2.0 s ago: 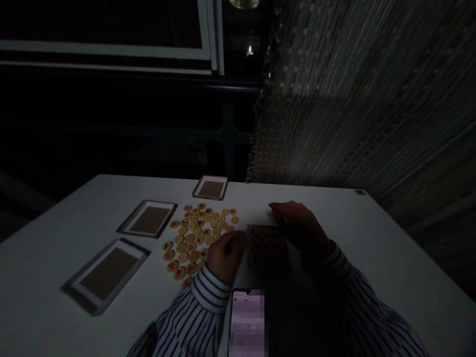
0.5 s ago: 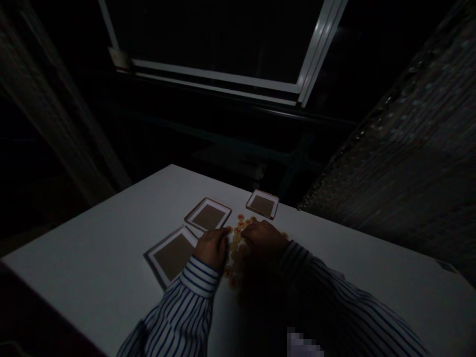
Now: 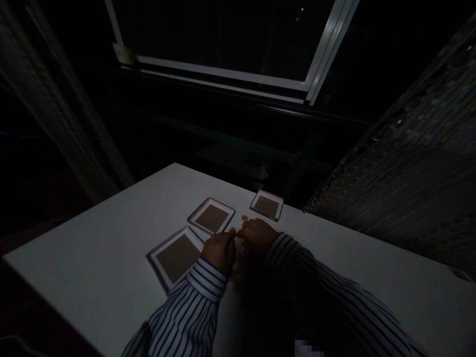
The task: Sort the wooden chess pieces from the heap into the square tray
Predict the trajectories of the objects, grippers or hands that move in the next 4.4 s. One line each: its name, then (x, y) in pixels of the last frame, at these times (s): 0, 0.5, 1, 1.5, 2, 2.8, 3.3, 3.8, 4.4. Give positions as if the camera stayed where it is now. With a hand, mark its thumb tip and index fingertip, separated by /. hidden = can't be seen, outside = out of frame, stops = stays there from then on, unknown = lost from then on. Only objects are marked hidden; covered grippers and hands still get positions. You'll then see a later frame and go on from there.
round wooden chess piece with red character: hidden hidden (240, 233) (239, 232) (236, 232) (233, 236) (230, 239) hidden hidden
left hand: (231, 241)/(236, 234) (230, 239)/(235, 231) (233, 237)/(237, 231) (237, 235)/(237, 232) (235, 232)/(234, 231) (221, 228)/(220, 224) (221, 228)/(222, 225) (223, 230)/(224, 225) (224, 231)/(225, 226)
right hand: (243, 243)/(240, 238) (242, 243)/(238, 236) (243, 236)/(238, 233) (242, 234)/(238, 238) (240, 236)/(235, 229) (233, 238)/(233, 235) (229, 241)/(229, 236) (237, 250)/(236, 241) (236, 250)/(237, 244)

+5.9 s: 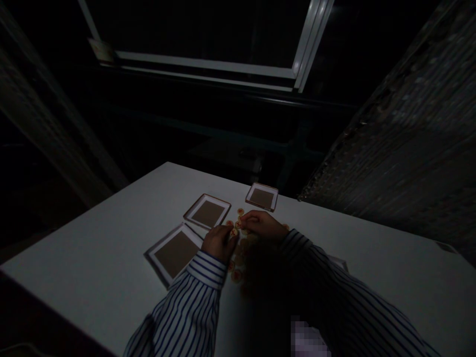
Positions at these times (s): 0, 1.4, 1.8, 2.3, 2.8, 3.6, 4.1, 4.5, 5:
right hand: (241, 225)/(242, 224) (253, 228)/(250, 228) (246, 233)/(245, 229) (244, 234)/(245, 228) (244, 235)/(245, 228) (243, 228)/(242, 227) stops

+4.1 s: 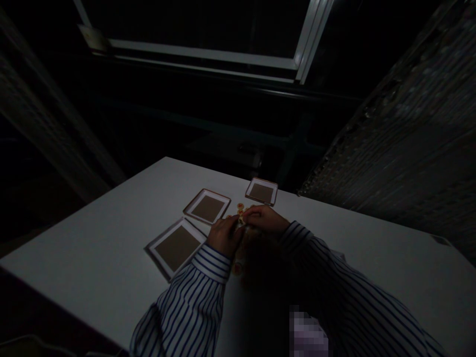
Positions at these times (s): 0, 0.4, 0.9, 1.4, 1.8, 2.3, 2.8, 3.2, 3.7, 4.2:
round wooden chess piece with black character: (241, 221) (241, 222) (241, 223) (241, 224) (242, 226) (256, 234) (281, 243) (297, 248) (307, 250) (320, 246)
left hand: (241, 227)/(240, 216) (243, 227)/(241, 217) (243, 228)/(242, 218) (243, 228)/(240, 219) (247, 230)/(241, 221) (264, 239)/(256, 230) (288, 249)/(279, 239) (305, 256)/(296, 245) (314, 257)/(307, 246) (327, 254)/(318, 243)
right hand: (243, 219)/(241, 221) (244, 219)/(241, 222) (245, 219)/(243, 221) (256, 215)/(254, 219) (274, 215)/(270, 216) (297, 222)/(290, 221) (321, 232)/(311, 230) (337, 240)/(325, 234) (341, 248)/(330, 241) (347, 249)/(334, 242)

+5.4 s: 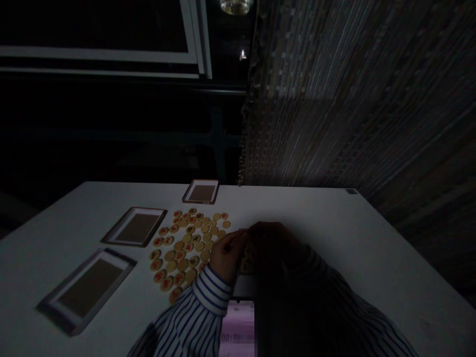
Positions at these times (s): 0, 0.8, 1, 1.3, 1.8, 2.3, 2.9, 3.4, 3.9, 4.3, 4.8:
right hand: (252, 238)/(247, 236) (254, 239)/(247, 234) (254, 240)/(247, 235) (253, 241)/(245, 234) (253, 240)/(250, 233) (266, 231)/(263, 223) (267, 235)/(269, 233) (267, 235)/(270, 235) (268, 236)/(269, 233) (268, 236)/(269, 236) (269, 236)/(270, 238)

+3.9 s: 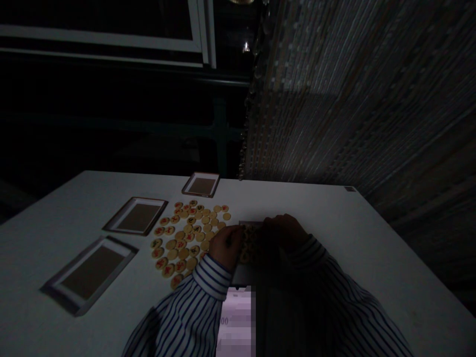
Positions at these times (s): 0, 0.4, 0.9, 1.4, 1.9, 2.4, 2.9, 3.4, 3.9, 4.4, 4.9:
left hand: (239, 233)/(242, 229) (239, 233)/(242, 229) (239, 233)/(242, 229) (239, 233)/(242, 229) (239, 233)/(242, 229) (240, 233)/(243, 229) (239, 233)/(242, 229) (239, 232)/(241, 228) (237, 228)/(238, 225) (214, 220)/(214, 215) (155, 221)/(157, 216)
right hand: (268, 228)/(269, 226) (268, 229)/(269, 228) (268, 229)/(269, 231) (267, 229)/(269, 231) (266, 229)/(267, 232) (266, 229)/(268, 232) (269, 223)/(267, 222) (275, 213)/(270, 209) (276, 210)/(271, 206) (281, 207)/(276, 202) (273, 212)/(268, 207)

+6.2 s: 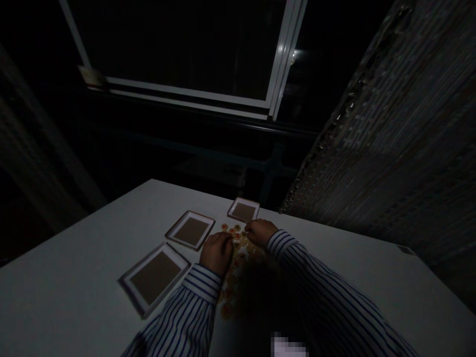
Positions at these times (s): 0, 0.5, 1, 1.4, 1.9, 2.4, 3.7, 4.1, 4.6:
round wooden chess piece with black character: (244, 233) (244, 231) (245, 230) (247, 231) (256, 246) (275, 263) hidden hidden hidden
left hand: (230, 241)/(232, 236) (230, 242)/(234, 237) (231, 242)/(233, 237) (232, 240)/(233, 233) (252, 248)/(252, 243) (274, 265)/(272, 259) (305, 287)/(303, 282) (307, 290)/(304, 284) (307, 290)/(305, 286)
right hand: (249, 234)/(248, 234) (245, 236)/(244, 234) (245, 236)/(246, 234) (247, 235)/(246, 230) (256, 252)/(253, 243) (281, 265)/(274, 258) (321, 296)/(309, 288) (318, 297)/(308, 286) (322, 300)/(311, 289)

